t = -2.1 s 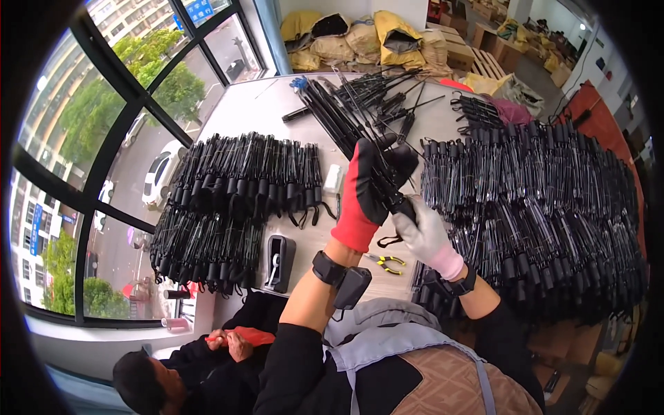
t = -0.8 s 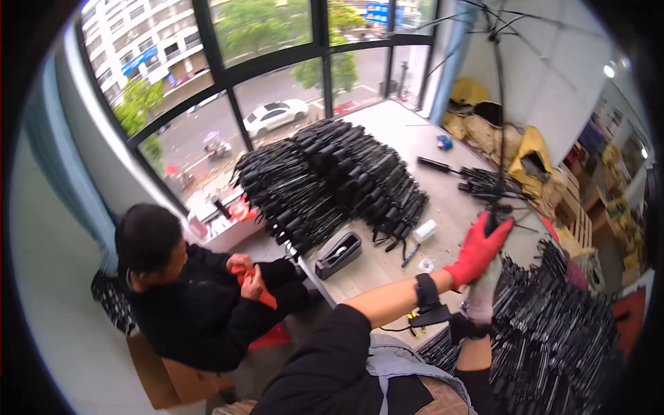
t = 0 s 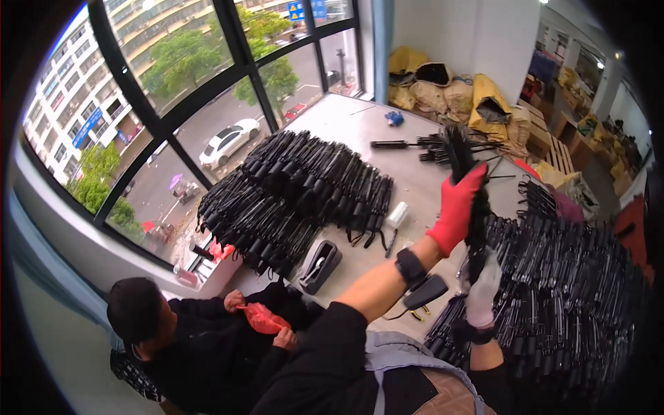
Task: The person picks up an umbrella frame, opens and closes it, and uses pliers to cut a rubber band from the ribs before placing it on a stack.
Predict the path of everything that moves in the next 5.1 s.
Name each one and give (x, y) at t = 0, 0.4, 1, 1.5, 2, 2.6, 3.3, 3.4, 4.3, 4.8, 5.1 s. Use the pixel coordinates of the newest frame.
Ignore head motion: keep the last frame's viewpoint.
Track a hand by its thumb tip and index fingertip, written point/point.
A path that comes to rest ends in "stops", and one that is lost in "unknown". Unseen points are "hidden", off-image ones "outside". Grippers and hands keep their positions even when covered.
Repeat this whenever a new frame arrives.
black folding umbrella frame: (469, 197) (463, 174) (465, 81) (415, 182) (444, 213) (417, 256) (352, 301) (353, 303) (390, 320) stops
yellow-handled pliers: (418, 310) (418, 310) (418, 310) (418, 310) (418, 310) (418, 310) (406, 306) (408, 306) (443, 313) (453, 295) (448, 294)
left hand: (469, 149)/(467, 158) (488, 171)/(479, 161) (493, 200)/(479, 196) (378, 109)/(408, 111) (459, 200)/(463, 197) (414, 266)/(414, 249) (362, 286)/(366, 293) (365, 291)/(369, 297) (405, 325)/(402, 321) (400, 329)/(391, 326) (403, 330)/(395, 327)
right hand: (487, 259)/(474, 255) (480, 240)/(478, 226) (463, 233)/(463, 223) (473, 334)/(457, 334) (463, 276)/(463, 263) (438, 251)/(447, 229) (406, 313)/(414, 303) (406, 313)/(413, 305) (448, 333)/(440, 330) (466, 307)/(459, 293) (463, 302)/(453, 289)

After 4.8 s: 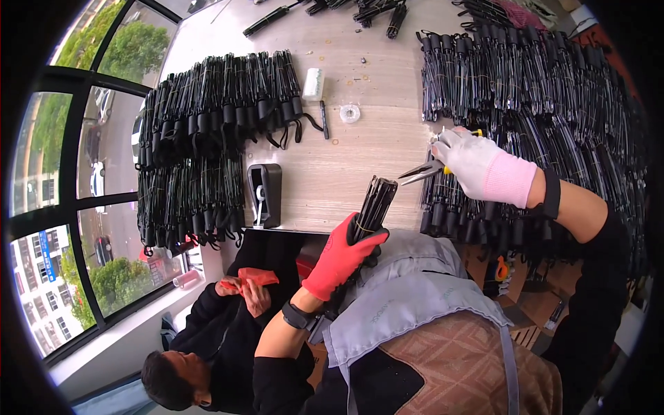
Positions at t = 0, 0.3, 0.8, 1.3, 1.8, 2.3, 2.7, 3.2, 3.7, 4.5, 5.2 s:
black folding umbrella frame: (364, 233) (368, 232) (368, 229) (324, 194) (319, 204) (316, 203) (309, 212) (229, 199) hidden hidden hidden
yellow-handled pliers: (436, 167) (428, 170) (419, 169) (404, 112) (379, 242) (371, 243) (358, 235) (378, 187) (382, 192) stops
left hand: (385, 235)/(373, 233) (389, 236)/(378, 234) (387, 233)/(377, 232) (339, 176)/(339, 175) (331, 191)/(329, 181) (328, 190)/(323, 185) (313, 198)/(309, 196) (239, 202)/(227, 204) (190, 189)/(177, 186) (493, 213)/(484, 188) (423, 188)/(392, 124)
right hand: (460, 172)/(443, 156) (453, 168)/(433, 153) (442, 163)/(434, 154) (422, 129)/(420, 120) (393, 251)/(394, 231) (388, 253)/(391, 233) (383, 241)/(380, 228) (392, 187)/(395, 177) (570, 179)/(581, 174) (603, 211)/(612, 200) (416, 176)/(412, 165)

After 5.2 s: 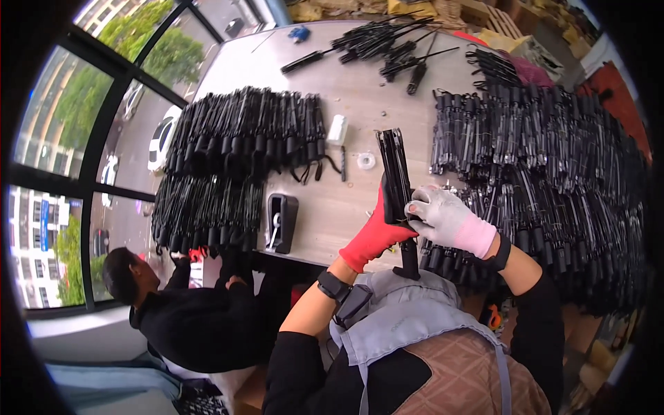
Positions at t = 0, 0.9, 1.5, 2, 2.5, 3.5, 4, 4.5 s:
black folding umbrella frame: (398, 197) (362, 217) (384, 125) (372, 110) (416, 42) (361, 83) (392, 88) (413, 21)
left hand: (421, 228)/(401, 173) (379, 221)/(372, 199) (352, 130)/(399, 116) (375, 105)/(399, 109) (441, 77)/(439, 70) (294, 5)/(319, 6) (422, 72)/(408, 63) (444, 65)/(428, 70)
right hand: (416, 218)/(414, 208) (427, 210)/(425, 217) (417, 210)/(402, 209) (410, 183)/(404, 185) (436, 121)/(428, 111) (480, 239)/(462, 237) (439, 170)/(431, 144) (445, 119)/(451, 98)

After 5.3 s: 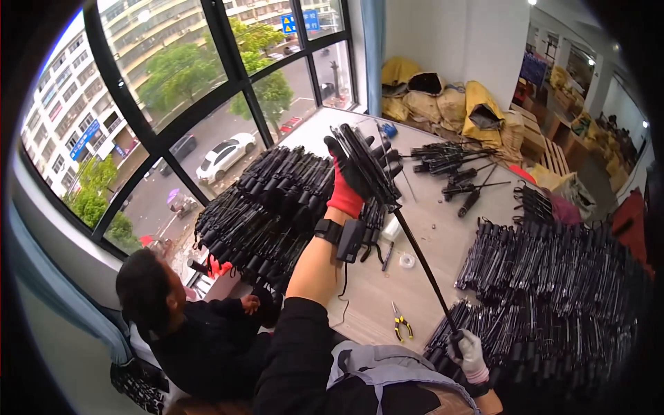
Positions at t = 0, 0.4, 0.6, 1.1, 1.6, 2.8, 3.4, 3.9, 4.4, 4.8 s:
black folding umbrella frame: (392, 205) (425, 209) (431, 219) (426, 257) (408, 276) (349, 297) (347, 299) (241, 226) hidden hidden
yellow-handled pliers: (400, 322) (400, 322) (400, 322) (400, 322) (400, 322) (377, 337) (374, 332) (398, 321) stops
left hand: (338, 141)/(363, 143) (403, 151)/(417, 156) (437, 195)/(447, 197) (442, 265)/(442, 256) (415, 288)/(413, 278) (361, 304)/(355, 290) (360, 302)/(350, 288) (245, 235)/(231, 226) (289, 302)/(288, 290) (378, 298)/(380, 288)
right hand: (468, 335)/(455, 336) (465, 307)/(461, 300) (457, 275)/(452, 264) (484, 257)/(477, 243) (426, 281)/(426, 277) (380, 352)/(388, 345) (382, 347)/(388, 339) (406, 327)/(410, 320) (531, 351)/(535, 347) (588, 375)/(597, 369)

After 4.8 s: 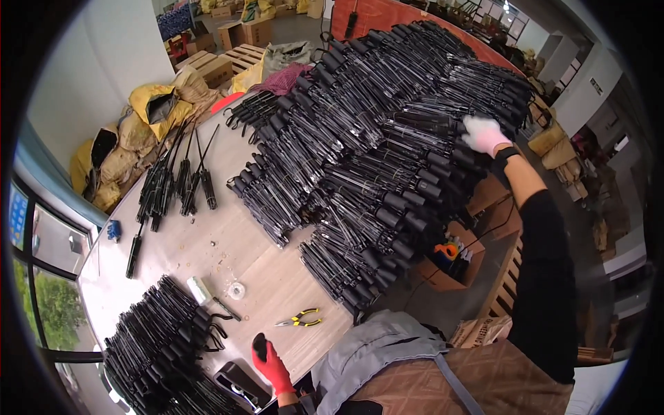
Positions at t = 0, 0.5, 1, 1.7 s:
black folding umbrella frame: (441, 120) (337, 238) (241, 298) (276, 332)
left hand: (266, 344)/(256, 337) (249, 212)/(270, 185) (254, 290)/(249, 279) (282, 331)/(271, 317)
right hand: (471, 135)/(471, 123) (403, 244)/(399, 278) (290, 277)/(283, 270) (237, 307)/(229, 289)

